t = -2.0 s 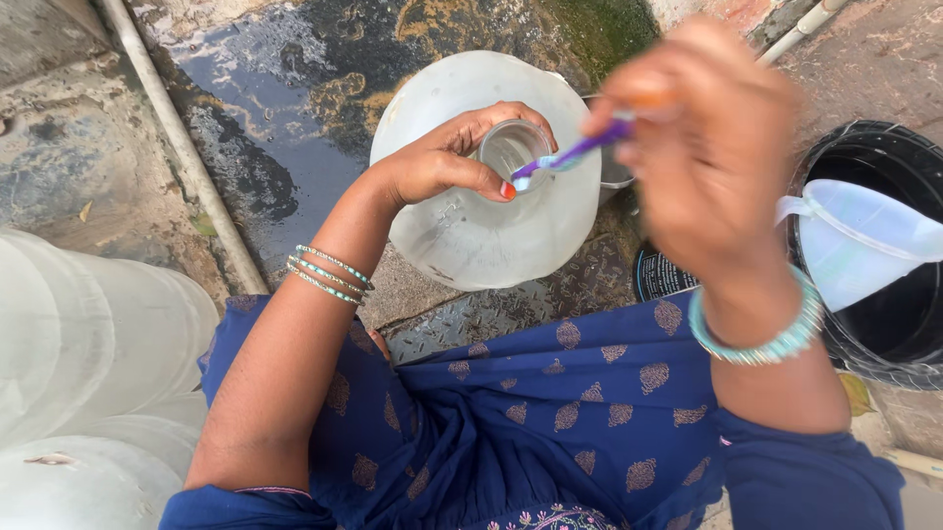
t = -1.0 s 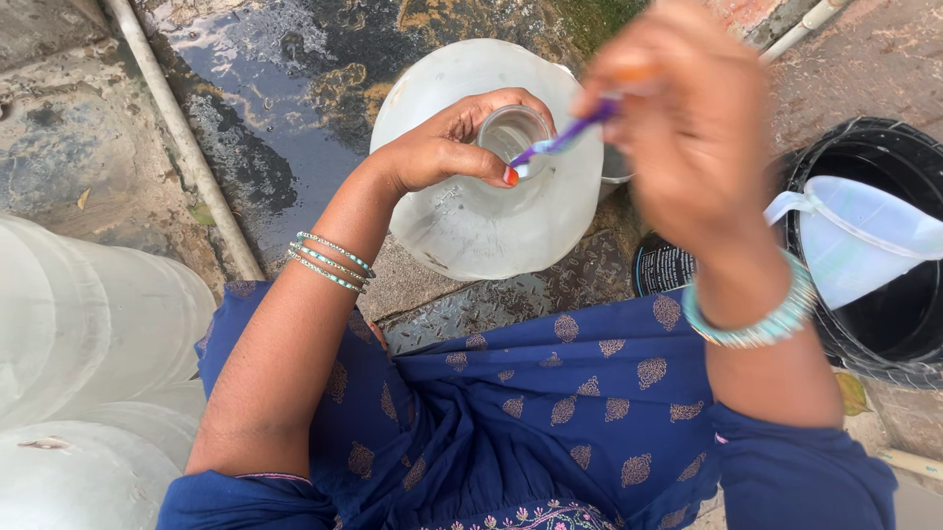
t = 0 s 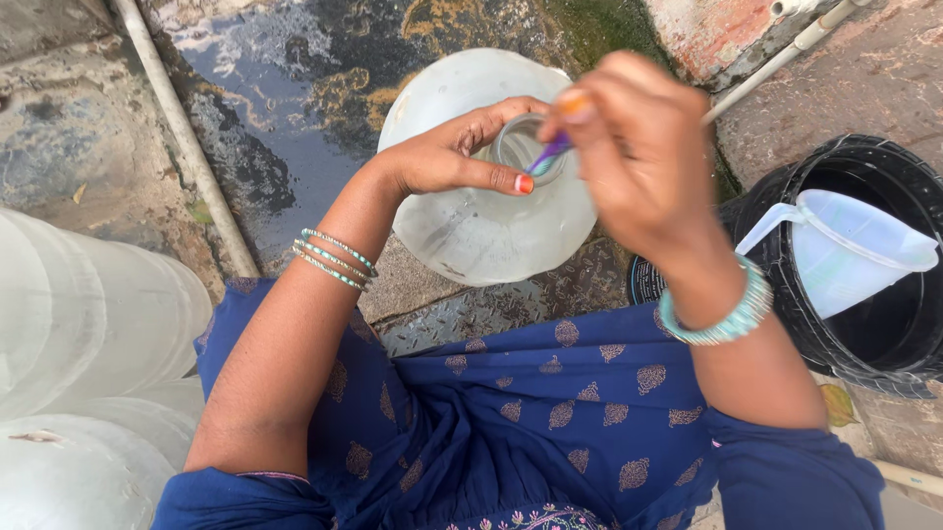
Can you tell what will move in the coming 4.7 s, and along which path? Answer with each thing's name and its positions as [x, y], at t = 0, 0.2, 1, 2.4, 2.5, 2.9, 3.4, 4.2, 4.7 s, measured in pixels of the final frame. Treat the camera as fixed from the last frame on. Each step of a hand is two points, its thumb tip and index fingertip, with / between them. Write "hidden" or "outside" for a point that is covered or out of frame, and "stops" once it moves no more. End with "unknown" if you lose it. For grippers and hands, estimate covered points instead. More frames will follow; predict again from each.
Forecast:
purple and teal toothbrush: [554, 150] [609, 164] [519, 158] [610, 147] [632, 157] [593, 153] [557, 160] [581, 185] [603, 198]
large translucent plastic water jug: [492, 166] [497, 161] [481, 181] [483, 179] [485, 179] [488, 183] [492, 183] stops
left hand: [526, 196]/[556, 133] [546, 204]/[560, 97] [533, 222]/[563, 153] [540, 217]/[560, 158] [540, 219]/[561, 162] [543, 226]/[564, 173] [535, 224]/[557, 169] [538, 231]/[558, 179] [545, 237]/[569, 187]
right hand: [582, 103]/[560, 136] [659, 137]/[625, 157] [525, 119]/[518, 135] [648, 95]/[629, 114] [649, 107]/[635, 128] [637, 93]/[602, 132] [607, 127]/[584, 145] [612, 163]/[596, 189] [645, 166]/[620, 187]

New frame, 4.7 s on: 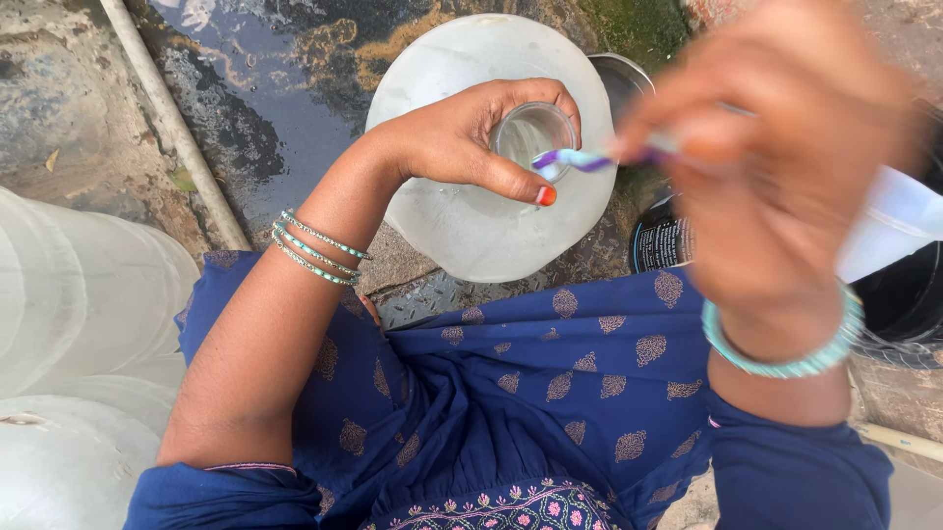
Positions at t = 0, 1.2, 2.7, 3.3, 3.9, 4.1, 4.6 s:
purple and teal toothbrush: [607, 160] [531, 63] [577, 86] [538, 116] [536, 121] [662, 120] [649, 120]
large translucent plastic water jug: [492, 149] [489, 122] [477, 141] stops
left hand: [542, 203]/[570, 148] [565, 131]/[536, 39] [550, 176]/[564, 107] [553, 194]/[579, 113] [541, 184]/[558, 118] [534, 178]/[549, 124] [528, 180]/[544, 127]
right hand: [658, 122]/[626, 147] outside/[560, 21] [633, 29]/[602, 79] [580, 33]/[565, 70] [561, 32]/[549, 78] [779, 73]/[696, 98] [727, 74]/[669, 106]

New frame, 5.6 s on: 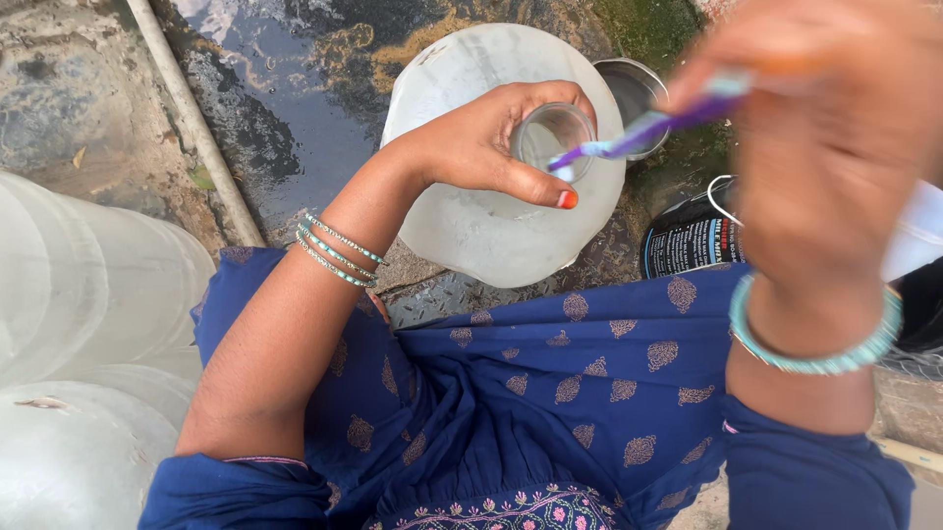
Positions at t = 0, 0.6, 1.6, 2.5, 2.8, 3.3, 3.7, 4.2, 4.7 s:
purple and teal toothbrush: [642, 132] [524, 172] [539, 145] [564, 133] [681, 158] [680, 154] [578, 140] [561, 150] [548, 125]
left hand: [564, 204]/[591, 142] [552, 238]/[574, 195] [518, 215]/[560, 158] [557, 201]/[589, 127] [557, 196]/[584, 138] [551, 193]/[577, 140] [546, 199]/[568, 138] [556, 205]/[579, 143] [572, 198]/[581, 57]
right hand: [681, 52]/[650, 84] [516, 178]/[540, 160] [557, 51]/[547, 114] [599, 49]/[581, 70] [778, 104]/[710, 122] [770, 116]/[707, 137] [616, 78]/[594, 102] [594, 79]/[578, 106] [568, 65]/[545, 87]

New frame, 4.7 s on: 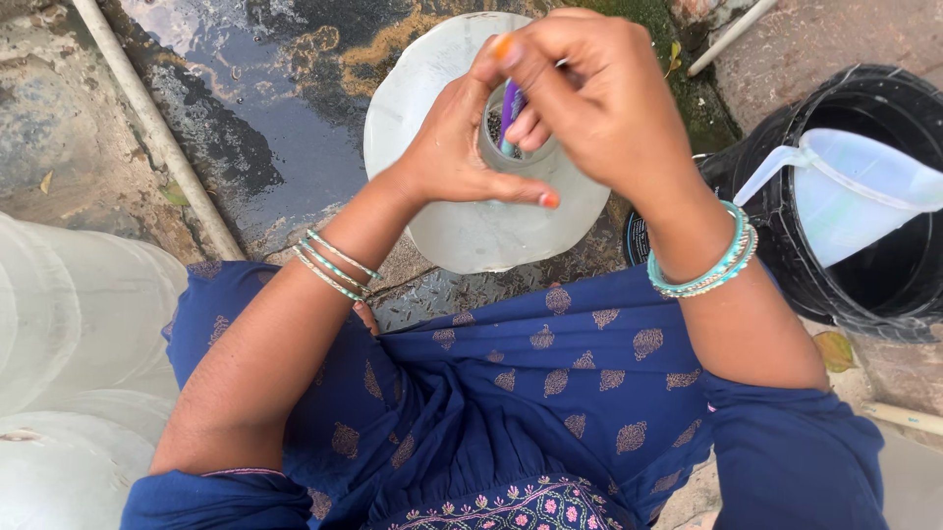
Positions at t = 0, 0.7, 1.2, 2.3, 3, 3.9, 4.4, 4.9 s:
purple and teal toothbrush: [510, 112] [509, 122] [518, 162] [614, 104] [533, 103] [651, 136] [568, 139] [531, 133]
large translucent plastic water jug: [488, 144] [444, 154] [459, 157] [450, 139] [455, 143] stops
left hand: [544, 186]/[540, 41] [507, 214]/[548, 105] [539, 228]/[533, 168] [521, 172]/[537, 106] [522, 182]/[540, 107] [520, 188]/[543, 126] [516, 196]/[541, 132] [511, 193]/[534, 129]
right hand: [522, 49]/[504, 74] [530, 46]/[519, 91] [508, 136]/[510, 135] [709, 39]/[672, 43] [596, 38]/[579, 69] [747, 71]/[711, 92] [632, 90]/[611, 128] [585, 82]/[571, 115]

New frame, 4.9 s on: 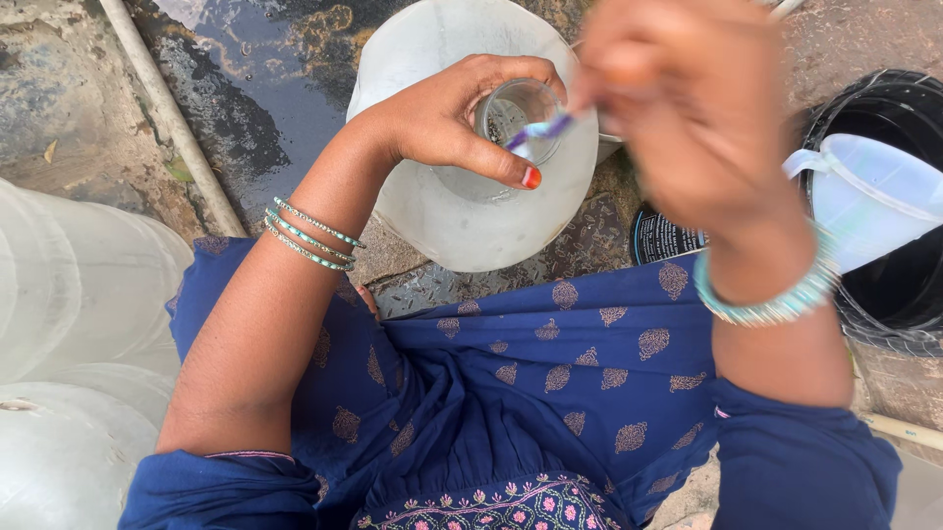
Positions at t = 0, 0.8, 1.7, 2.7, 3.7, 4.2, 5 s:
purple and teal toothbrush: [556, 125] hidden [538, 125] [536, 85] [659, 77] [604, 89] [648, 98]
large translucent plastic water jug: [474, 135] [480, 149] [475, 145] [464, 121] [474, 115] stops
left hand: [525, 186]/[553, 122] [529, 218]/[555, 157] [524, 198]/[554, 124] [527, 145]/[551, 69] [514, 149]/[546, 35] [539, 149]/[555, 51] [541, 144]/[556, 42]
right hand: [618, 74]/[597, 108] [493, 123]/[519, 124] [554, 44]/[543, 100] outside/[520, 27] [783, 4]/[710, 34] [660, 58]/[621, 75] [738, 47]/[677, 66]

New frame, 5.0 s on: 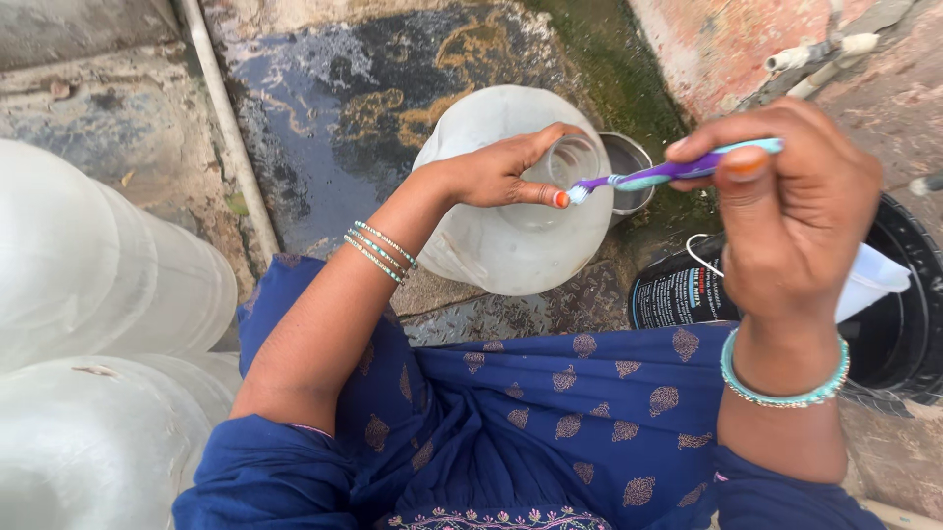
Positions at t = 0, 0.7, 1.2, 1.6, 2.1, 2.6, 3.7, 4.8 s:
purple and teal toothbrush: [663, 172] [603, 169] [621, 178] [584, 185] [590, 191] [580, 185] [604, 211] [640, 212]
large translucent plastic water jug: [511, 188] [498, 188] [507, 197] [507, 203] [508, 202] [507, 199] [493, 201] [489, 196]
left hand: [567, 210]/[582, 135] [532, 194]/[546, 132] [546, 229]/[561, 162] [551, 240]/[567, 170] [554, 239]/[567, 173] [563, 234]/[565, 158] [552, 262]/[573, 197] [550, 251]/[569, 186]
right hand: [724, 143]/[682, 154] [634, 151]/[614, 157] [643, 155]/[619, 173] [603, 157]/[590, 178] [607, 165]/[595, 186] [595, 160]/[584, 180] [627, 185]/[607, 200] [686, 203]/[652, 225]

